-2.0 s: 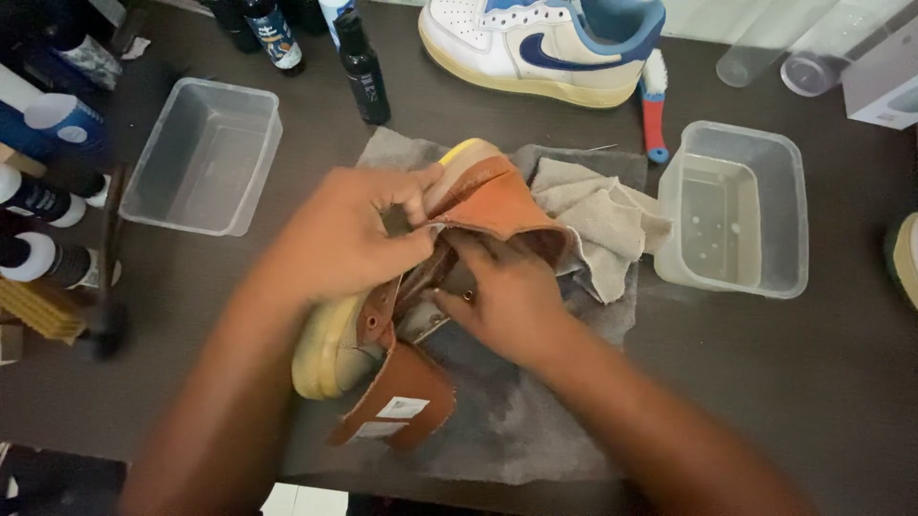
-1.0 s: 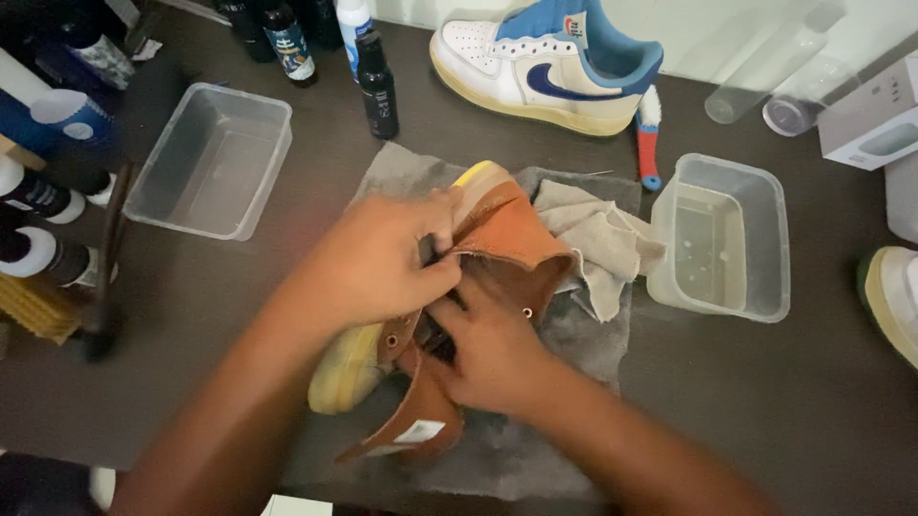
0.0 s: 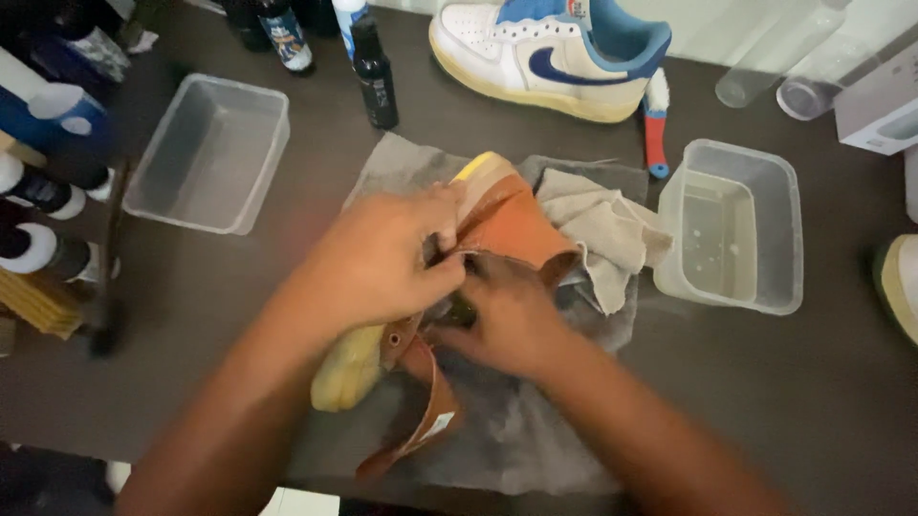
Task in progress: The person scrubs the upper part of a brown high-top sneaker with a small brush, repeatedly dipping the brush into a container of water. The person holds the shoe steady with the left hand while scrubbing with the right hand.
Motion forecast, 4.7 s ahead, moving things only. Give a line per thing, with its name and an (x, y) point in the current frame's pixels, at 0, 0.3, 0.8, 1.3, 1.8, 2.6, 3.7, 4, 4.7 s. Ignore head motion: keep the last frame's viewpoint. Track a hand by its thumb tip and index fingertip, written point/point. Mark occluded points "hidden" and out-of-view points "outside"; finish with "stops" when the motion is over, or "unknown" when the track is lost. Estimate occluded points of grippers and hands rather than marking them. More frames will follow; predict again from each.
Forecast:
wooden brush with dark bristles: (456, 310) (448, 321) (458, 298) (450, 314) hidden hidden (439, 344) (446, 344) (456, 349)
right hand: (425, 328)/(438, 271) (420, 347)/(423, 266) (433, 309)/(459, 257) (431, 322)/(440, 263) (419, 333)/(425, 293) (451, 307)/(466, 277) (424, 359)/(416, 307) (431, 362)/(426, 311) (435, 373)/(433, 324)

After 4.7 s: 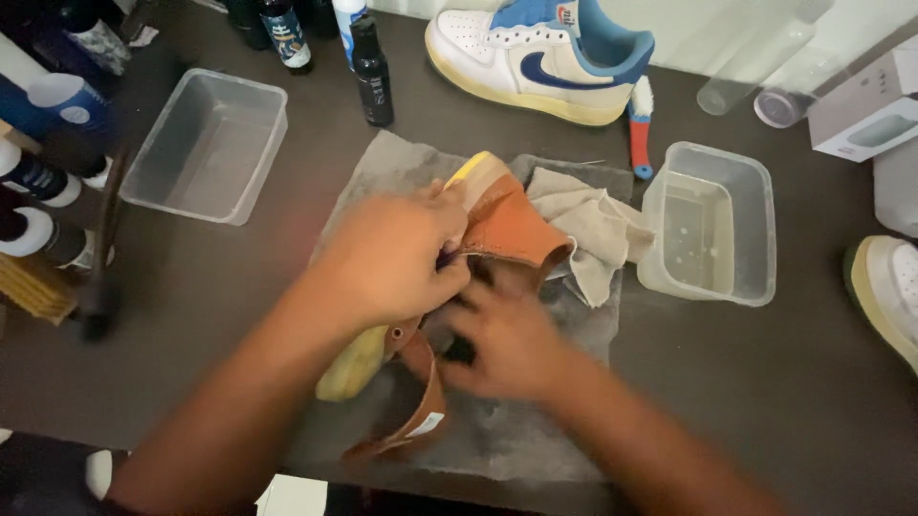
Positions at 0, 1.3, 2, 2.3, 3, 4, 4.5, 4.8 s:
wooden brush with dark bristles: (458, 345) (483, 330) (467, 304) (470, 303) (440, 348) (483, 317) (447, 367) (449, 365)
left hand: (464, 255)/(440, 255) (468, 256)/(439, 258) (475, 261)/(443, 262) (473, 251)/(450, 251) (478, 255)/(444, 260) (476, 258)/(443, 259) (471, 263)/(446, 262) (470, 261)/(458, 249)
right hand: (437, 369)/(436, 321) (457, 351)/(473, 320) (452, 313)/(456, 287) (453, 301)/(463, 285) (428, 359)/(431, 332) (461, 322)/(475, 306) (432, 384)/(437, 357) (439, 373)/(443, 347)

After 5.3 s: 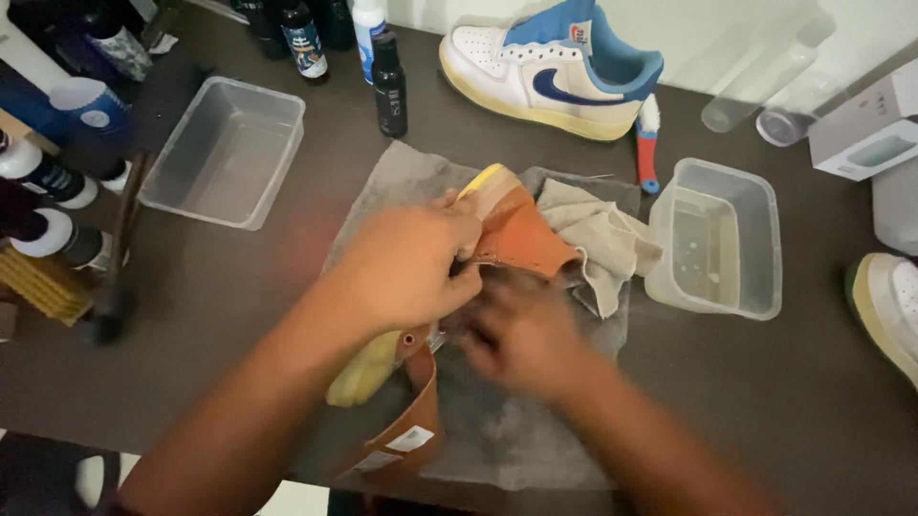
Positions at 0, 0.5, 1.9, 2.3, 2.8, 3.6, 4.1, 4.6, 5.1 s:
wooden brush with dark bristles: (478, 335) (481, 337) (449, 362) (455, 349) (462, 332) (520, 387) (500, 394) stops
beige wiping cloth: (597, 239) (597, 239) (597, 239) (597, 239) (597, 239) (597, 239) (575, 224) (610, 181) (472, 322)
left hand: (474, 262)/(462, 256) (471, 270)/(458, 262) (469, 280)/(448, 267) (482, 270)/(455, 260) (480, 265)/(453, 265) (472, 269)/(447, 259) (480, 267)/(455, 264) (473, 264)/(446, 260) (473, 252)/(446, 261)
right hand: (458, 338)/(472, 322) (458, 344)/(473, 327) (435, 368)/(436, 341) (471, 306)/(472, 295) (456, 355)/(457, 315) (557, 391)/(557, 355) (586, 296)/(569, 214) (635, 222)/(649, 170) (491, 315)/(487, 300)

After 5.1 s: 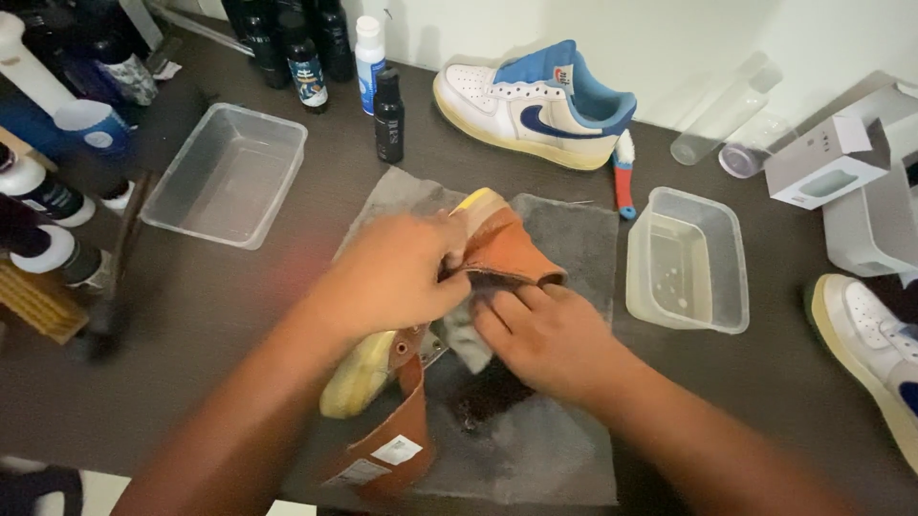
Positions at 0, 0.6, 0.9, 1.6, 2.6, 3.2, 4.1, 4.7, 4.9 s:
beige wiping cloth: (468, 330) (425, 358) (425, 355) (427, 348) hidden (476, 291) (582, 196) (515, 166) (509, 169)
right hand: (485, 323)/(481, 309) (432, 346)/(451, 357) (508, 308)/(510, 316) (442, 344)/(455, 353) (439, 346)/(462, 360) (495, 309)/(510, 321) (622, 208)/(610, 179) (555, 166)/(548, 135) (541, 192)/(537, 170)

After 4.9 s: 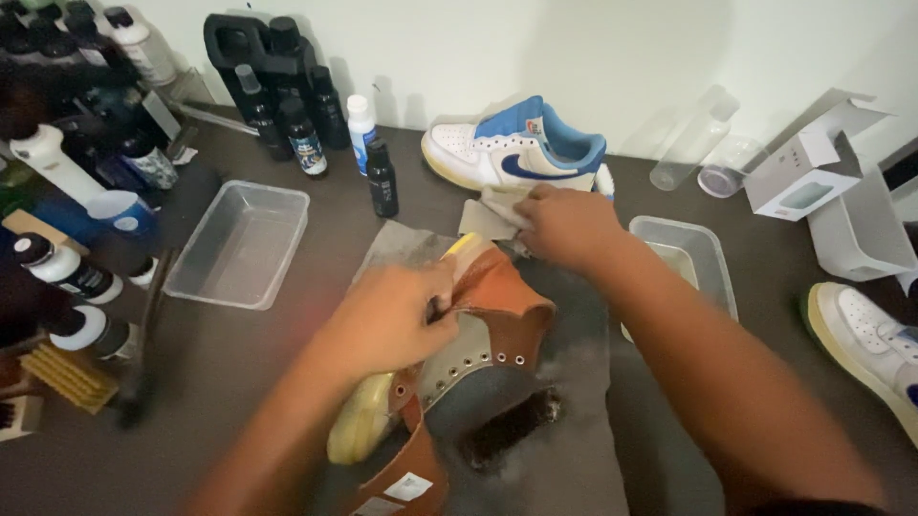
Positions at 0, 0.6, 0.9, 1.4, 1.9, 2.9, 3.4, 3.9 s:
brown high-top sneaker: (432, 354) (434, 352) (437, 351) (451, 355) (459, 352) (447, 358) stops
wooden brush with dark bristles: (511, 427) (511, 427) (511, 427) (536, 423) (561, 420) (589, 379) (564, 370) (535, 328)
beige wiping cloth: (496, 215) (521, 225) stops
left hand: (454, 319)/(440, 314) (460, 314)/(445, 311) (464, 312)/(450, 307) (493, 328)/(515, 266) (491, 313)/(526, 275) (493, 326)/(517, 288) (510, 326)/(521, 287) (509, 342)/(514, 287)
right hand: (524, 237)/(520, 216) (519, 312)/(510, 279) (537, 375)/(534, 325) (543, 441)/(539, 375) (565, 439)/(565, 397) (573, 409)/(591, 339) (570, 399)/(571, 356) (528, 327)/(524, 328)

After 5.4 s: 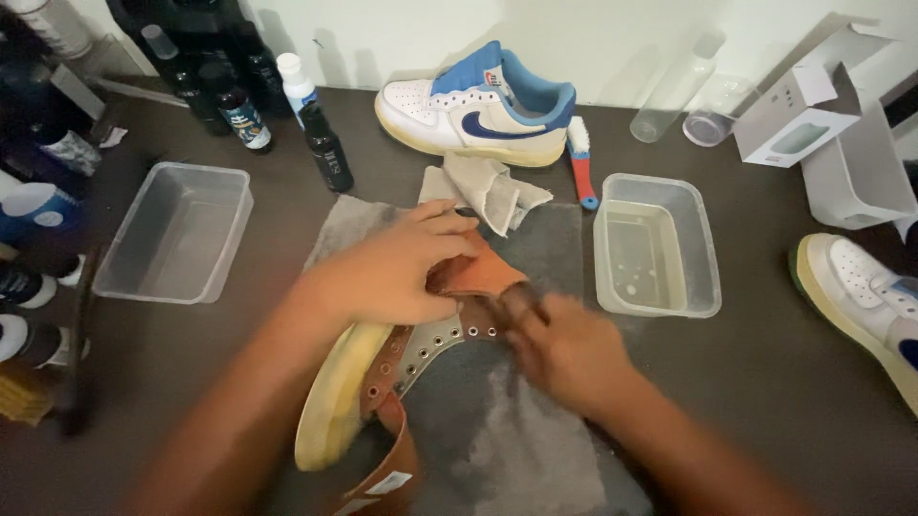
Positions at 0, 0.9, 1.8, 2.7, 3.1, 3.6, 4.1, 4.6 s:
wooden brush with dark bristles: (516, 308) (488, 345) (515, 323) (512, 332) (493, 348) (480, 352) (506, 327) (520, 299)
left hand: (453, 311)/(472, 264) (462, 324)/(479, 260) (465, 335)/(470, 268) (454, 351)/(478, 267) (454, 343)/(476, 261) (455, 337)/(478, 258) (454, 345)/(470, 260) (449, 345)/(477, 254)
right hand: (509, 338)/(509, 305) (488, 377)/(471, 327) (506, 340)/(508, 312) (507, 348)/(508, 313) (489, 377)/(464, 334) (478, 381)/(459, 333) (501, 366)/(505, 351) (507, 322)/(515, 309)

